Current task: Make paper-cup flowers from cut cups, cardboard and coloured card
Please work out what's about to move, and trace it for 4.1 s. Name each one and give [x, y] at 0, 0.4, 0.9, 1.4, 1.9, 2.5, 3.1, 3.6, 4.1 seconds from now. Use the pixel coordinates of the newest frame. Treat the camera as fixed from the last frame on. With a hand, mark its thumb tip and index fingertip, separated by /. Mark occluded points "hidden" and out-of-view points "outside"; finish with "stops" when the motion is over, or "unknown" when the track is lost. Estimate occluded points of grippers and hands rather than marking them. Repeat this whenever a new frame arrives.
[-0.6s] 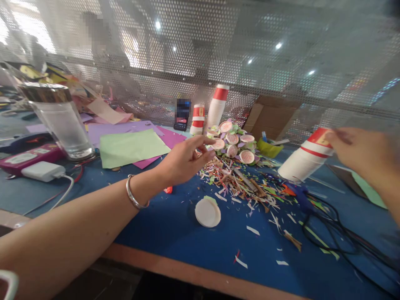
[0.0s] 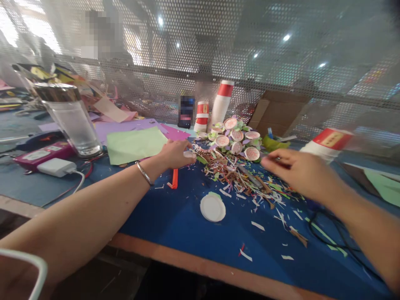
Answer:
white paper cup base: [212, 208] [212, 208] [217, 209] [232, 174] [234, 176] [233, 167] [222, 159] [225, 160] [227, 161]
white paper cup base: [189, 155] [197, 176] [196, 180] hidden hidden hidden hidden hidden hidden
red-handled thread snips: [279, 161] [239, 195] [231, 197] [243, 170] [248, 174] [253, 174] [241, 165] [244, 171] [245, 174]
left hand: [194, 159]/[191, 149] [194, 179]/[204, 167] [202, 171]/[210, 171] [239, 165]/[236, 168] [245, 191]/[235, 166] [235, 184]/[238, 160] [231, 160]/[218, 155] [235, 163]/[218, 154] [238, 168]/[220, 156]
right hand: [265, 161]/[267, 163] [233, 197]/[236, 195] [217, 197]/[226, 207] [229, 168]/[233, 176] [235, 170]/[237, 182] [239, 172]/[236, 177] [239, 169]/[235, 171] [238, 176]/[239, 171] [239, 178]/[245, 181]

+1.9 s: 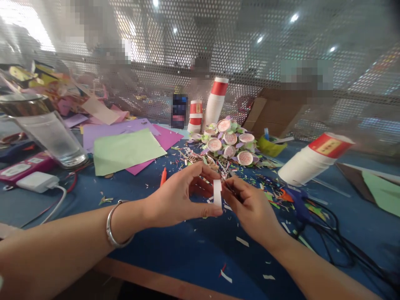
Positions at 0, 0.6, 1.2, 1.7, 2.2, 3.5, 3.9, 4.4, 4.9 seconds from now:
white paper cup base: [217, 194] [216, 185] [206, 177] [208, 180] [210, 182] [209, 182] stops
red-handled thread snips: [233, 191] [236, 194] [225, 182] [228, 189] [228, 192] [229, 195] [227, 195] stops
left hand: [224, 216]/[218, 185] [218, 203]/[222, 177] [213, 179]/[203, 170] [216, 184]/[202, 170] [218, 190]/[203, 172] [221, 192]/[202, 173] [220, 192]/[204, 171] [219, 191]/[203, 171] [221, 194]/[204, 175]
right hand: [218, 187]/[222, 197] [220, 192]/[220, 195] [222, 189]/[220, 187] [221, 195]/[223, 188] [221, 198]/[228, 200] [222, 198]/[228, 207] [221, 198]/[226, 207] [221, 197]/[225, 209] [219, 196]/[223, 209]

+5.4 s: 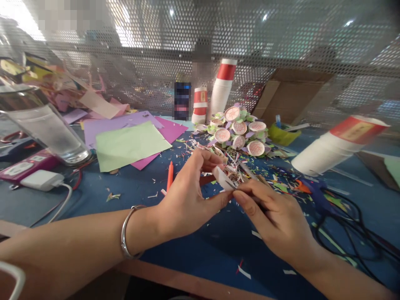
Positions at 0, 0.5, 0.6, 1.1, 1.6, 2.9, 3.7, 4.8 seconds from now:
white paper cup base: [223, 179] [221, 180] [223, 182] [229, 193] [230, 211] [211, 184] stops
red-handled thread snips: [244, 191] [244, 184] [247, 182] [254, 185] [252, 191] [242, 194] [241, 224] [229, 232]
left hand: [235, 193]/[222, 171] [236, 195]/[216, 166] [237, 201]/[220, 169] [240, 215]/[230, 178] [243, 220]/[238, 200] [210, 193]/[204, 185] [171, 136]/[174, 136] [189, 154]/[191, 153]
right hand: [236, 193]/[237, 205] [245, 187]/[243, 195] [247, 187]/[245, 190] [241, 192]/[238, 197] [237, 197]/[243, 207] [229, 197]/[238, 200] [228, 231]/[245, 236] [215, 236]/[222, 231]

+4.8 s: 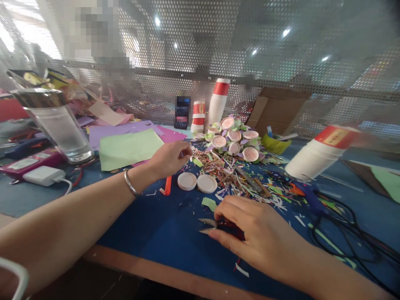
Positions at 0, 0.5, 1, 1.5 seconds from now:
left hand: [187, 156]/[190, 156] [198, 156]/[206, 155] [195, 154]/[203, 152] [204, 164]/[213, 160]

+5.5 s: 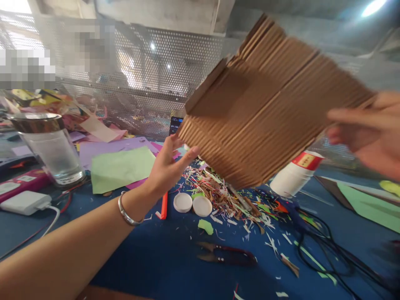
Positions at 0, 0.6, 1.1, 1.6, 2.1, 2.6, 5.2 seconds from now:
brown corrugated cardboard sheet: [266, 108] [242, 242] outside outside outside outside [163, 298]
left hand: [199, 149]/[189, 139] [205, 175]/[206, 152] [173, 225]/[179, 179] outside outside [224, 284]/outside outside/[242, 273]
right hand: [322, 109]/[347, 117] [303, 209]/[281, 191] outside/[263, 291] outside outside outside outside

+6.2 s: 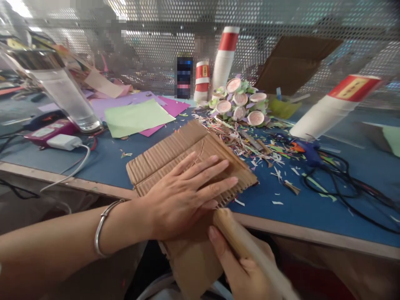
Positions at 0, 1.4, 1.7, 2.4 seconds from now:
brown corrugated cardboard sheet: [191, 179] [190, 184] [190, 183] [189, 189]
thin brown cardboard liner: [244, 246] [184, 280] [226, 253] [350, 172]
left hand: [217, 202]/[238, 180] [219, 208]/[236, 179] [219, 207]/[237, 180] [206, 192]/[213, 156]
right hand: [217, 233]/[209, 229] [210, 267]/[195, 254] unknown

